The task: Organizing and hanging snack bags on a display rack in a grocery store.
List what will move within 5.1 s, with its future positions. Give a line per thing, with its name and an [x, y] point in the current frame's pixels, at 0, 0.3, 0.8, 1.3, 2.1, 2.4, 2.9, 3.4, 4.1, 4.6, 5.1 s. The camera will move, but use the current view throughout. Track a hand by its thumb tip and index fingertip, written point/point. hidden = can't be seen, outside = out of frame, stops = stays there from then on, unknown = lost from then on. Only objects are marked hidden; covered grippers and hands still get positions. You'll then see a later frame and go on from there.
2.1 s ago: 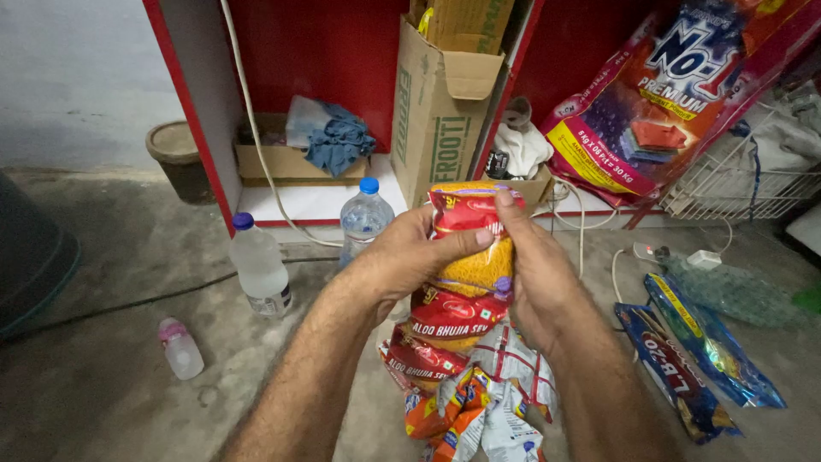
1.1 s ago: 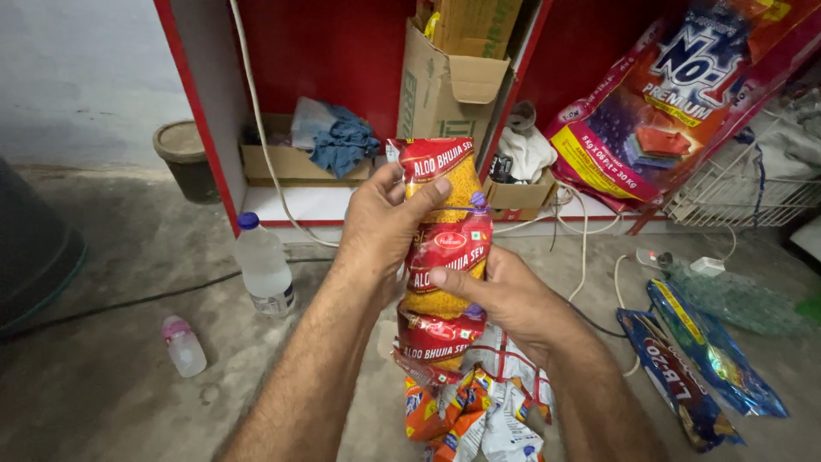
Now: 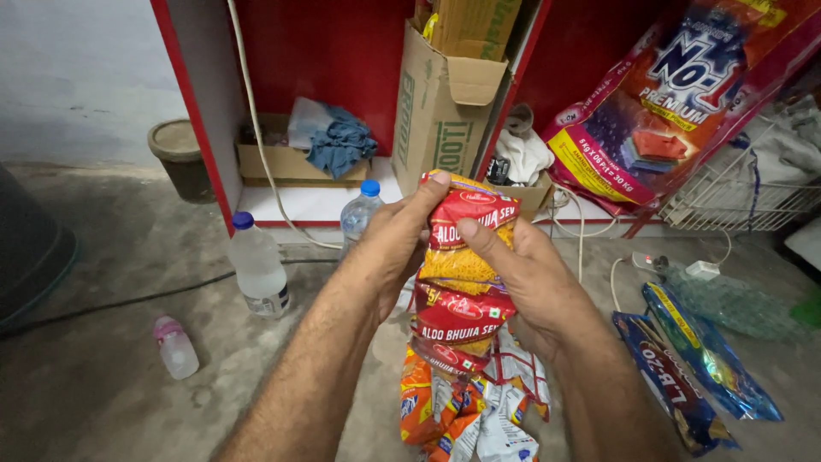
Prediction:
strip of red and yellow Aloo Bhujia Sev packets: [464, 276] [468, 272] [486, 268] [491, 280] [455, 267] [462, 258] [470, 284] [476, 275] [478, 278] [448, 273] [436, 265]
left hand: [438, 177]/[465, 205] [444, 182]/[469, 210] [495, 251]/[502, 255] [505, 278]/[513, 255] [461, 184]/[449, 172] [456, 182]/[449, 157] [442, 172]/[457, 186] [451, 175]/[481, 208] [500, 275]/[504, 254] [488, 201]/[479, 195] [452, 171]/[449, 175]
right hand: [467, 221]/[448, 213] [471, 219]/[461, 201] [506, 196]/[502, 178] [578, 180]/[512, 182] [477, 243]/[443, 244] [448, 271]/[437, 254] [471, 223]/[448, 216] [477, 210]/[478, 181] [554, 166]/[520, 159] [545, 184]/[464, 183] [428, 292]/[426, 229]

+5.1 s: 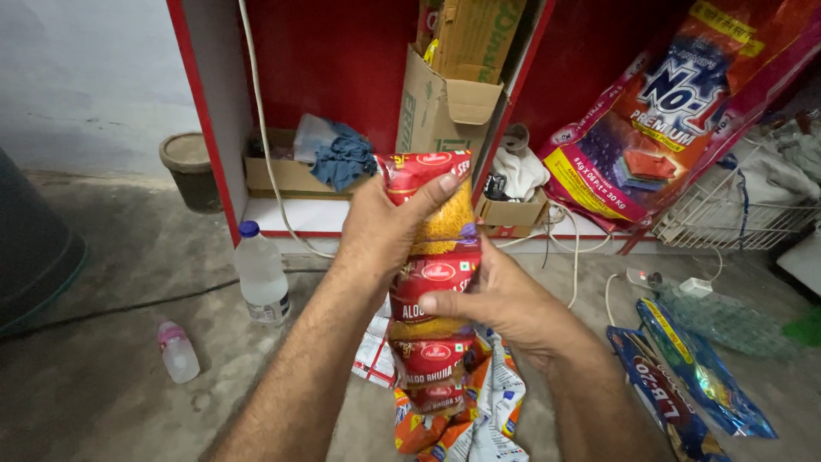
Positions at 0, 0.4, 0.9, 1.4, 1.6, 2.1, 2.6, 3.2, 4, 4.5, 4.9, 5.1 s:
strip of red and yellow Aloo Bhujia Sev packets: [434, 272] [436, 275] [458, 281] [473, 282] [482, 268] [472, 270] [442, 261] [440, 260] [454, 254] [451, 262] [442, 273] [436, 274]
left hand: [450, 180]/[447, 183] [440, 174]/[445, 195] [453, 187]/[470, 216] [485, 273]/[491, 258] [487, 296]/[489, 280] [489, 245]/[487, 237] [452, 191]/[452, 189] [447, 182]/[453, 198] [459, 202]/[461, 222] [447, 196]/[454, 213] [432, 192]/[429, 206] [429, 189]/[418, 197]
right hand: [425, 298]/[424, 236] [430, 280]/[423, 241] [468, 223]/[466, 193] [505, 201]/[519, 175] [521, 196]/[537, 165] [536, 186]/[495, 187] [455, 237]/[442, 206] [435, 274]/[449, 199] [479, 208]/[461, 191] [467, 224]/[452, 199] [450, 239]/[438, 205] [442, 250]/[432, 213]

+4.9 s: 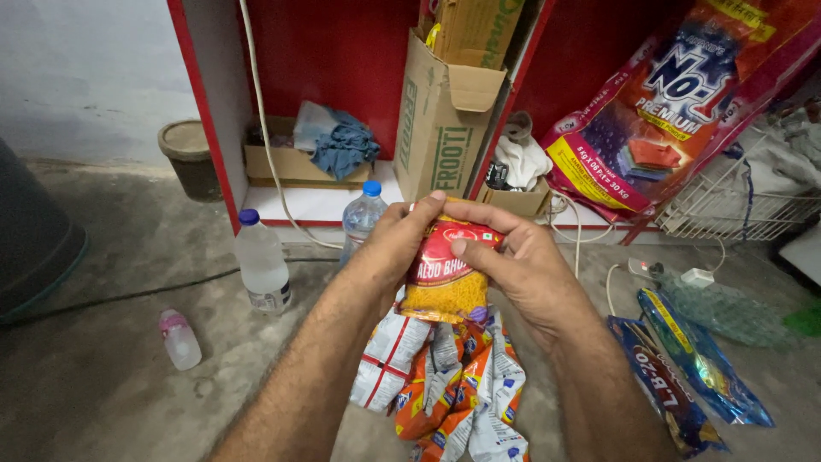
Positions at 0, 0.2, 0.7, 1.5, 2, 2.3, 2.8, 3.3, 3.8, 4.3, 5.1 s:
strip of red and yellow Aloo Bhujia Sev packets: [446, 276] [440, 277] [439, 269] [453, 264] [458, 253] [459, 258] [464, 276] [460, 293] [468, 296] [471, 293] [472, 289]
left hand: [438, 195]/[435, 210] [435, 193]/[424, 200] [436, 204]/[417, 188] [450, 202]/[443, 231] [464, 202]/[462, 204] [474, 216]/[470, 206] [485, 248]/[497, 241] [469, 312]/[485, 297] [470, 323]/[473, 311] [467, 327]/[479, 297] [424, 293]/[445, 251]
right hand: [455, 242]/[443, 209] [447, 253]/[438, 216] [445, 261]/[479, 203] [468, 229]/[464, 210] [517, 196]/[477, 209] [536, 189]/[467, 203] [512, 204]/[465, 213] [497, 220]/[478, 223] [489, 224]/[475, 221] [481, 229]/[468, 224] [488, 234]/[466, 234]

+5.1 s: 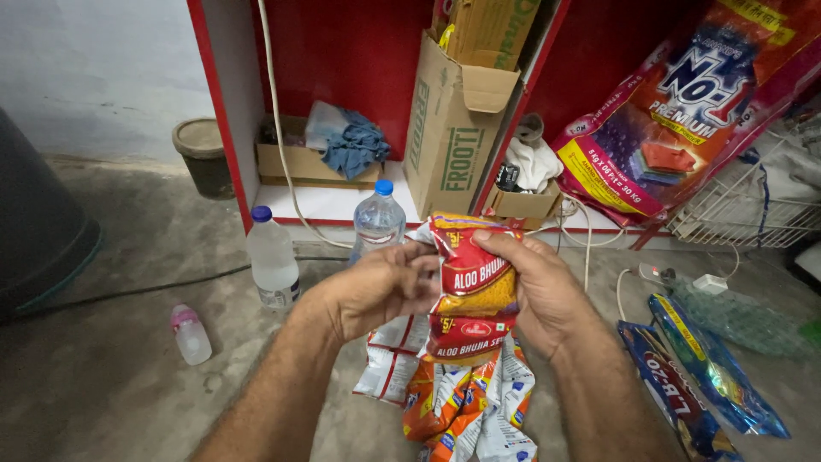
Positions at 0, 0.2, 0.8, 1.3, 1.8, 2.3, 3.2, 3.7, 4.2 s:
strip of red and yellow Aloo Bhujia Sev packets: [470, 290] [466, 298] [454, 310] [443, 310] [437, 311] [430, 300] [429, 296] [455, 321] [429, 319]
left hand: [421, 294]/[442, 251] [412, 269]/[425, 248] [420, 212]/[448, 223] [425, 220]/[442, 228] [429, 228]/[441, 235] [437, 221]/[446, 233] [407, 226]/[439, 234] [450, 193]/[488, 226] [406, 192]/[453, 214]
right hand: [486, 235]/[463, 234] [480, 242]/[455, 244] [461, 254]/[437, 253] [447, 274]/[429, 280] [441, 288]/[424, 288] [499, 219]/[435, 255] [475, 240]/[444, 242] [503, 211]/[477, 209] [485, 209]/[447, 213]

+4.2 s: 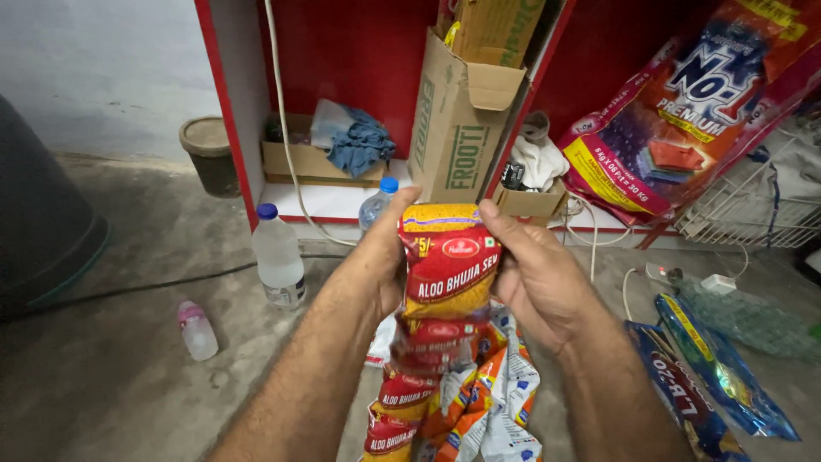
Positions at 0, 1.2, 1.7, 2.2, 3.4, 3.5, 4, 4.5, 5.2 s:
strip of red and yellow Aloo Bhujia Sev packets: [436, 314] [439, 309] [462, 306] [442, 289] [447, 303] [449, 304] [458, 305] [447, 302] [442, 293]
left hand: [414, 187]/[461, 209] [425, 179]/[453, 200] [456, 194]/[452, 205] [441, 180]/[434, 186] [456, 202]/[438, 176] [458, 203]/[450, 184] [459, 198]/[451, 209] [442, 191]/[414, 166] [430, 168]/[422, 128]
right hand: [494, 204]/[455, 208] [506, 196]/[466, 206] [519, 188]/[476, 195] [475, 236]/[459, 213] [499, 208]/[490, 209] [492, 208]/[491, 198] [486, 221]/[502, 194] [476, 236]/[477, 206] [458, 240]/[460, 175]

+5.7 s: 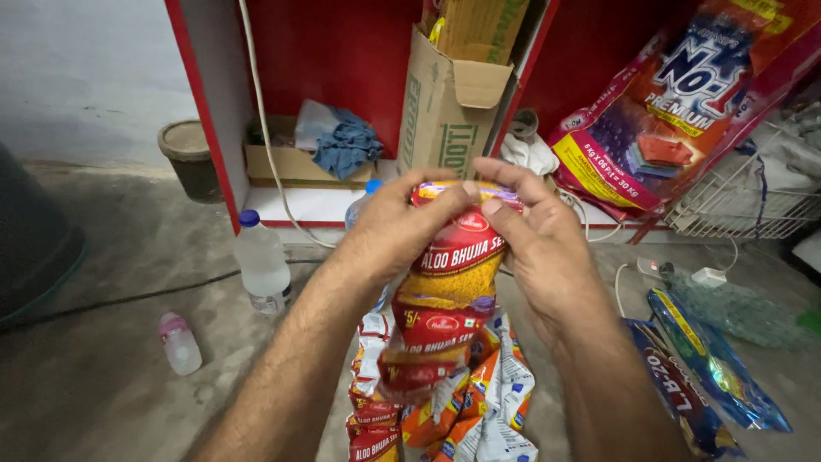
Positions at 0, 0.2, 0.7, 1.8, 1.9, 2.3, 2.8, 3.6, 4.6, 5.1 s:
strip of red and yellow Aloo Bhujia Sev packets: [443, 298] [439, 291] [436, 282] [453, 277] [453, 277] [441, 289] [435, 282] [430, 281] [424, 282] [415, 279]
left hand: [471, 193]/[456, 185] [461, 185]/[450, 180] [460, 165]/[447, 163] [445, 131]/[485, 162] [445, 139]/[476, 171] [446, 166]/[463, 175] [437, 159]/[427, 159] [424, 155]/[412, 154] [431, 155]/[399, 122] [415, 145]/[407, 131]
right hand: [485, 201]/[477, 166] [491, 195]/[493, 160] [440, 239]/[454, 184] [475, 192]/[482, 147] [473, 196]/[481, 149] [451, 216]/[460, 171] [447, 211]/[457, 166] [440, 210]/[445, 164] [470, 174]/[452, 147] [439, 195]/[445, 139]

